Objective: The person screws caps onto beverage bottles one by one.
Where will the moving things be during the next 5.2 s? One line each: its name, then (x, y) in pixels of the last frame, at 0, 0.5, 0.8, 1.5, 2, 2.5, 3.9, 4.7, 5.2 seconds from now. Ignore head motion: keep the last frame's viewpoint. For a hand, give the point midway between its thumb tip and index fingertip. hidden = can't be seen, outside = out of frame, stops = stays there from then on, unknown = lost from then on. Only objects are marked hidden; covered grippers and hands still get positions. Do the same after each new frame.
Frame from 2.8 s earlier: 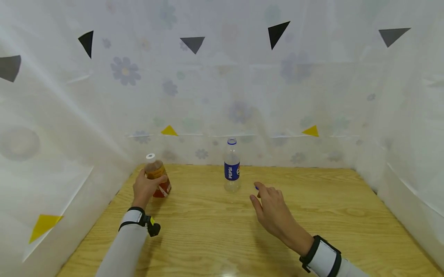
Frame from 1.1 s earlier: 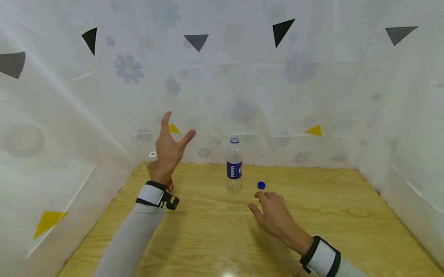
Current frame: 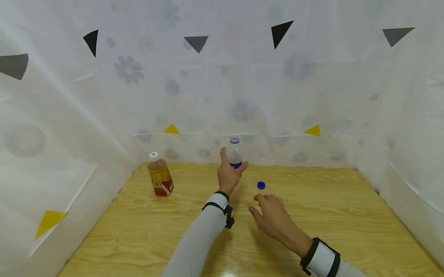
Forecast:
clear Pepsi bottle with blue label: (234, 165) (234, 162) (233, 163) (233, 188) stops
blue bottle cap: (261, 185) (261, 185) (261, 185) (261, 185) (261, 185) (261, 185) (262, 176) (266, 154) (260, 172)
left hand: (238, 154) (239, 158) (237, 165) (237, 191) stops
right hand: (253, 205) (253, 206) (253, 206) (258, 206) (259, 200) (259, 161) (263, 178) (262, 153) (258, 172)

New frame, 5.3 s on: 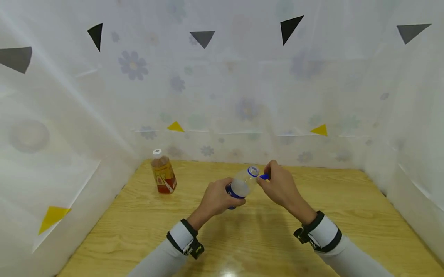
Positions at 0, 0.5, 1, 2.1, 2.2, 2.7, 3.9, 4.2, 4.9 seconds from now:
blue bottle cap: (265, 177) (267, 189) (267, 192) (258, 168) stops
right hand: (263, 178) (263, 193) (264, 194) (257, 169) stops

